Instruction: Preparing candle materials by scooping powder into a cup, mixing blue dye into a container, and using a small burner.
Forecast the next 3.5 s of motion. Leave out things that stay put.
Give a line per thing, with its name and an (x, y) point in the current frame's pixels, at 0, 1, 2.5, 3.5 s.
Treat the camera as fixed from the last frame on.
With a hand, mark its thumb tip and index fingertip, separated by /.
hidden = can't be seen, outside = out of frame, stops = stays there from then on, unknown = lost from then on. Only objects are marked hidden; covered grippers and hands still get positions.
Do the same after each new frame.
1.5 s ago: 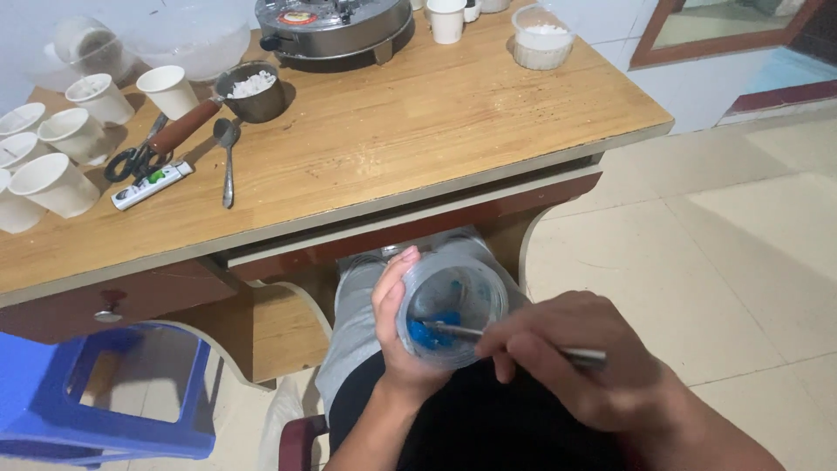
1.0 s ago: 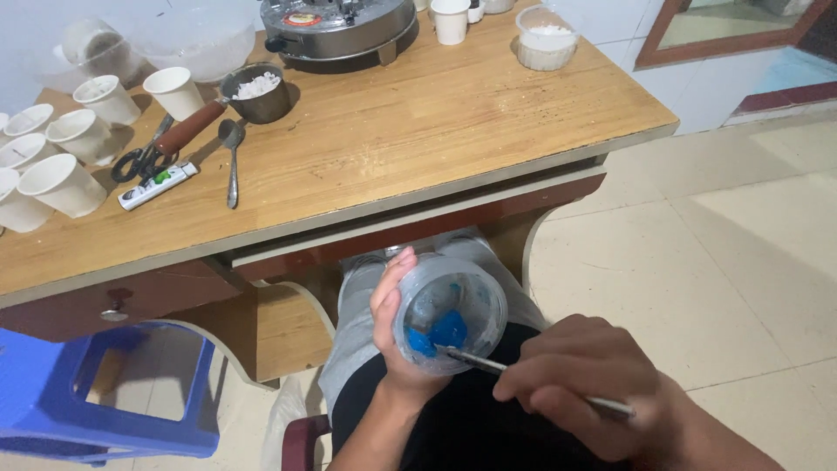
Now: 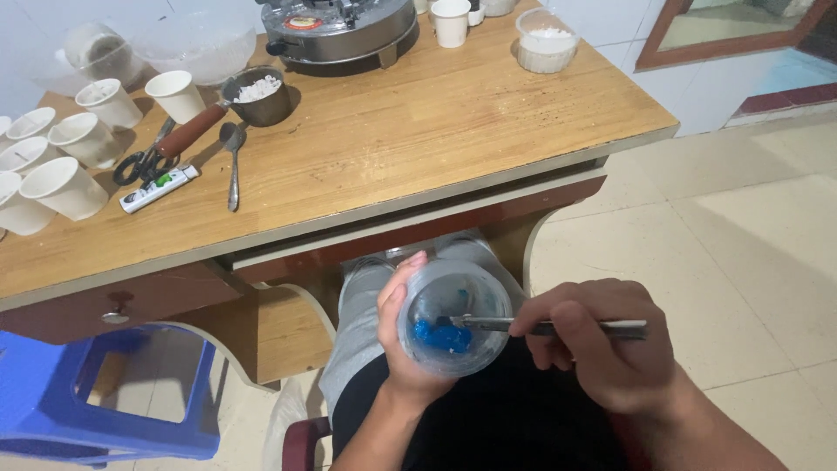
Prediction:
clear plastic tub of blue gel: (454, 318) (457, 320) (463, 280) (457, 39)
slim metal knife: (543, 326) (523, 318) (570, 243) outside
small piece of blue gel: (424, 328) (427, 327) (459, 265) outside
left hand: (487, 337)/(399, 290) (487, 338)/(406, 297) (500, 318)/(413, 242) (479, 59)/outside
right hand: (565, 300)/(516, 329) (533, 287)/(496, 330) (608, 196)/(561, 242) outside

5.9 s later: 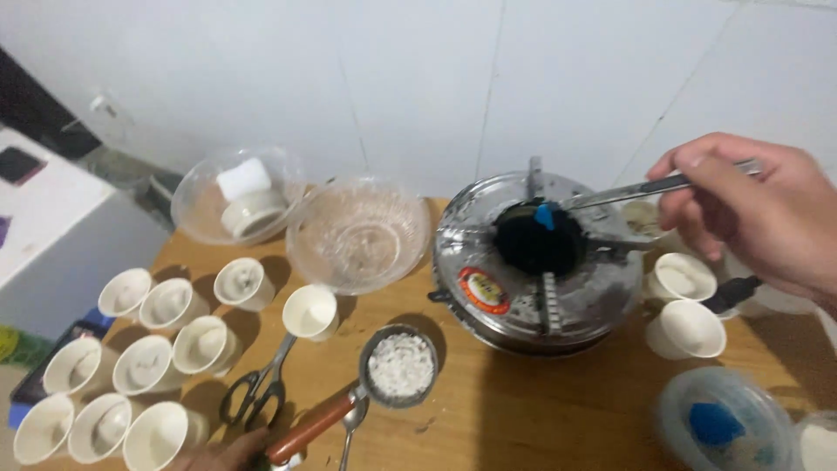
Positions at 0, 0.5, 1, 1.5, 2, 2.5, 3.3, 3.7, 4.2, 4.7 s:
slim metal knife: (654, 187) (645, 193) (640, 197) (637, 211) (652, 198) (654, 195) (649, 208) (621, 230) (611, 260) (616, 261)
small piece of blue gel: (544, 215) (552, 222) (560, 225) (557, 233) (559, 215) (562, 214) (560, 228) (549, 238) (541, 260) (544, 257)
white and green lighter: hidden hidden (298, 391) (494, 203) (501, 211) (511, 212) (453, 256) (351, 353) (354, 371) (352, 387)
right hand: (682, 153)/(658, 176) (681, 161)/(644, 191) (707, 151)/(648, 189) (668, 187)/(627, 213) (708, 173)/(663, 196) (716, 168)/(667, 193) (695, 184)/(655, 205) (642, 228)/(620, 235) (623, 264)/(606, 251) (637, 267)/(614, 257)

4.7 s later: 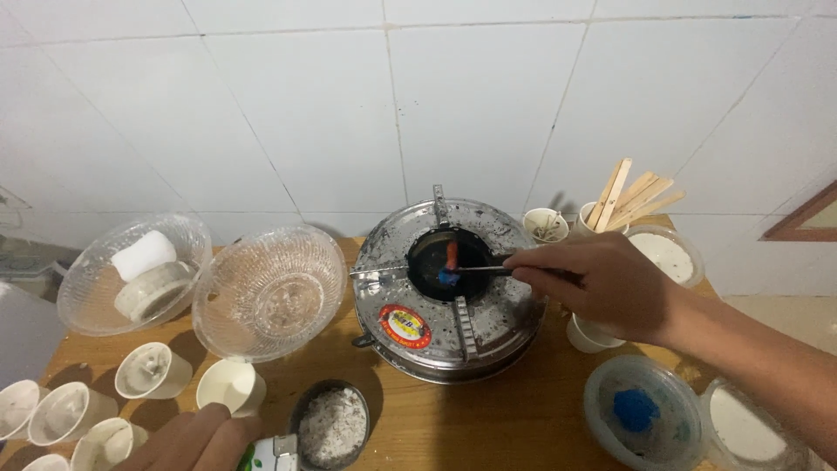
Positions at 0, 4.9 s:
slim metal knife: (510, 270) (618, 245)
small piece of blue gel: (447, 277) (453, 298)
small wooden-handled pot of white wax: (331, 424) (376, 339)
left hand: (250, 448)/(253, 424) (261, 415)/(284, 385)
right hand: (527, 272)/(509, 265) (691, 271)/(650, 253)

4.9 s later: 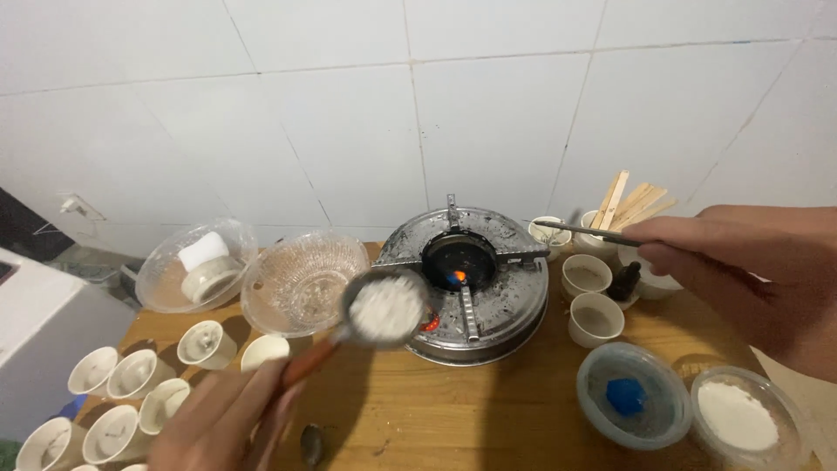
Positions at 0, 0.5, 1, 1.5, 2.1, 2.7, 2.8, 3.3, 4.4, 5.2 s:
slim metal knife: (595, 233) (636, 239) (628, 242) (621, 245) (619, 253) (614, 257) (615, 257) (623, 275) outside outside
small wooden-handled pot of white wax: (387, 307) (459, 256) (468, 256) stops
left hand: (292, 366)/(311, 344) (403, 302)/(423, 268) (417, 306)/(432, 266) (420, 303)/(417, 291) (420, 304)/(413, 283) (423, 302)/(411, 269) (424, 302)/(410, 268) (407, 305)/(391, 265) outside outside
right hand: (656, 253)/(623, 240) (705, 261)/(659, 242) (685, 262)/(646, 253) (678, 262)/(643, 252) (671, 275)/(645, 263) (673, 280)/(641, 261) (676, 280)/(643, 262) (686, 321)/(656, 286) outside outside

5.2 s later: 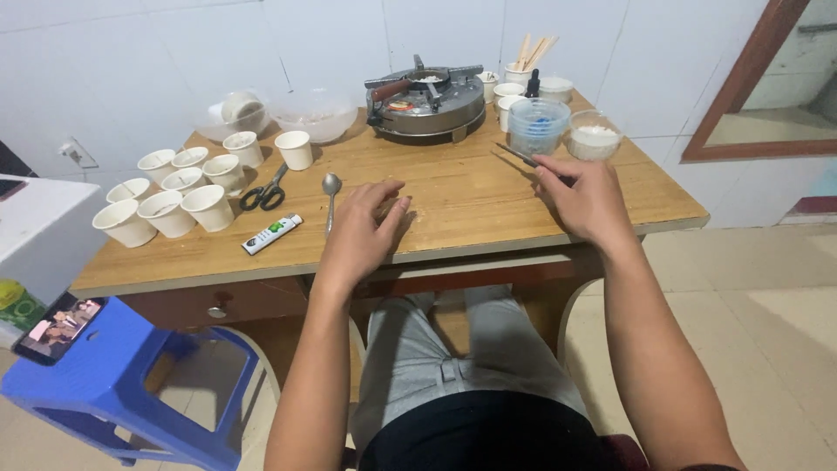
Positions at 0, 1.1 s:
slim metal knife: (530, 161) (627, 108)
left hand: (407, 201)/(403, 186) (550, 143)/(524, 95)
right hand: (541, 174)/(533, 158) (651, 114)/(638, 107)

